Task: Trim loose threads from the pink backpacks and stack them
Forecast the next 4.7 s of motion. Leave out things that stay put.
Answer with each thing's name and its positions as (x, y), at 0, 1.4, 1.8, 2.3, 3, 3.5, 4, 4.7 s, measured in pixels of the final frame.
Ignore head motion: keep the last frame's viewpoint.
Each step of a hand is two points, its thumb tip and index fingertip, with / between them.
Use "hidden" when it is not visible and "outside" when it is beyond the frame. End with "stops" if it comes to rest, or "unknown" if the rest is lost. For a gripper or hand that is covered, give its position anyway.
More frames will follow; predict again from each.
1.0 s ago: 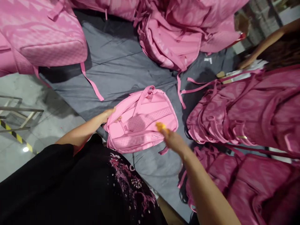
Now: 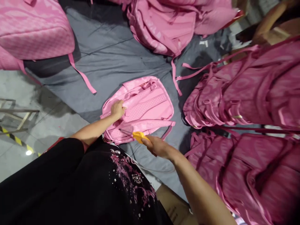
pink backpack: (138, 109) (143, 113) (147, 110) (148, 109) (149, 109) (151, 109) (153, 110) (162, 115)
yellow tool with metal nozzle: (139, 137) (132, 163) (129, 145) (133, 145) (138, 145) (133, 167) (125, 152) (131, 151)
left hand: (124, 107)/(124, 102) (112, 110)/(114, 111) (123, 108)/(127, 114) (125, 111)/(129, 115) (123, 107)/(131, 116) (130, 106)/(136, 117) (136, 113)/(138, 120) (146, 139)/(154, 133)
right hand: (150, 129)/(152, 136) (131, 169)/(133, 169) (125, 148)/(130, 150) (129, 147)/(133, 149) (134, 148)/(138, 146) (128, 169)/(128, 167) (121, 155)/(120, 153) (128, 155)/(128, 155)

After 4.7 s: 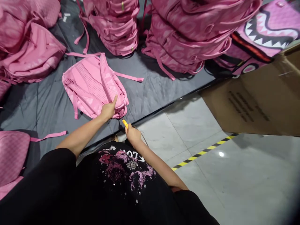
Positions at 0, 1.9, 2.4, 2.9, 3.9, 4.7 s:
pink backpack: (95, 88) (105, 92) (114, 91) (105, 105) (91, 101) (88, 97)
yellow tool with metal nozzle: (125, 124) (136, 105) (129, 115) (122, 124) (112, 107) (109, 117)
left hand: (116, 107)/(115, 97) (75, 66)/(73, 75) (118, 92)/(117, 96) (91, 85)/(90, 84) (83, 94)/(83, 101) (80, 85)/(78, 94)
right hand: (126, 128)/(129, 128) (135, 110)/(130, 108) unknown

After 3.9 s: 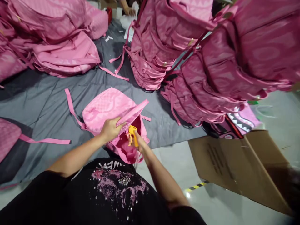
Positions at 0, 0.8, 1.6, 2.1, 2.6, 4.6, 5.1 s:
pink backpack: (115, 120) (116, 118) (119, 112) (116, 114) (115, 119) (167, 116) (167, 116)
pink backpack: (67, 56) (67, 56) (67, 56) (67, 56) (67, 56) (67, 56) (76, 53)
yellow tool with metal nozzle: (133, 134) (125, 141) hidden hidden (132, 125) (177, 151) (156, 144)
left hand: (126, 122)/(121, 126) (129, 115)/(120, 119) (138, 131)/(129, 127) (136, 150)/(132, 144) (130, 154)/(126, 158) (88, 97)/(82, 92) (76, 69)/(74, 66)
right hand: (136, 130)/(131, 136) (128, 136)/(125, 143) (129, 128)/(131, 133) unknown

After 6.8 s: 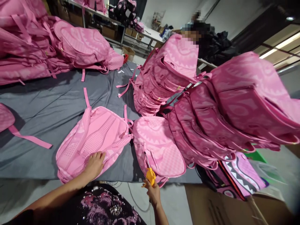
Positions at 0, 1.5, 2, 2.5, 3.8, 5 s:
yellow tool with metal nozzle: (150, 176) (97, 153) (107, 145) (131, 146) (109, 189) (105, 175)
left hand: (102, 163)/(105, 153) (74, 144)/(78, 146) (84, 155)/(85, 144) (100, 165)/(103, 158) (70, 144)/(72, 145) (74, 139)/(80, 142)
right hand: (146, 178)/(145, 178) (98, 142)/(102, 143) (105, 143)/(110, 143) (129, 150)/(134, 154) (107, 197)/(111, 198) (102, 180)/(110, 171)

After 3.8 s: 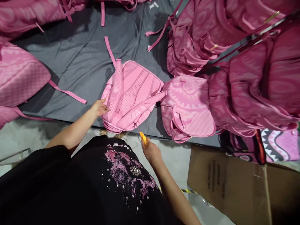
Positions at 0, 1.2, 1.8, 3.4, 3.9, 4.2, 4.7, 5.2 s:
pink backpack: (131, 96) (134, 93) (137, 90) hidden (136, 92) (136, 91) (151, 68) (130, 90)
yellow tool with metal nozzle: (143, 137) (137, 128) (138, 124) hidden (136, 142) (132, 141) (142, 139) (146, 147)
left hand: (105, 101)/(106, 102) (109, 95)/(114, 99) (108, 94)/(117, 98) unknown
right hand: (142, 142)/(144, 143) (135, 131)/(141, 126) (134, 123)/(140, 120) unknown

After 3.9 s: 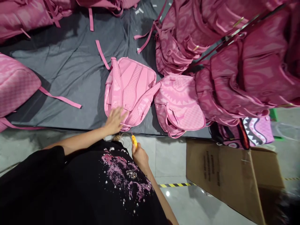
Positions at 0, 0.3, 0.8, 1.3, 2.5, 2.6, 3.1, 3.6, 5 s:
pink backpack: (130, 92) (130, 91) (143, 69) (125, 91) (132, 83) (131, 84) (123, 81) (129, 79) (127, 73)
yellow tool with metal nozzle: (135, 141) (131, 140) (140, 137) (145, 145) (137, 124) (136, 123) (150, 113) hidden hidden
left hand: (120, 120)/(124, 109) (124, 121)/(133, 112) (128, 102)/(123, 93) (115, 121)/(122, 110) (144, 76)/(133, 79) (141, 74)/(131, 77) (125, 68)/(117, 75) (137, 71)/(126, 79) (141, 68)/(130, 73)
right hand: (132, 146)/(133, 147) (131, 144)/(132, 145) (139, 144)/(138, 137) (146, 148)/(143, 146) unknown

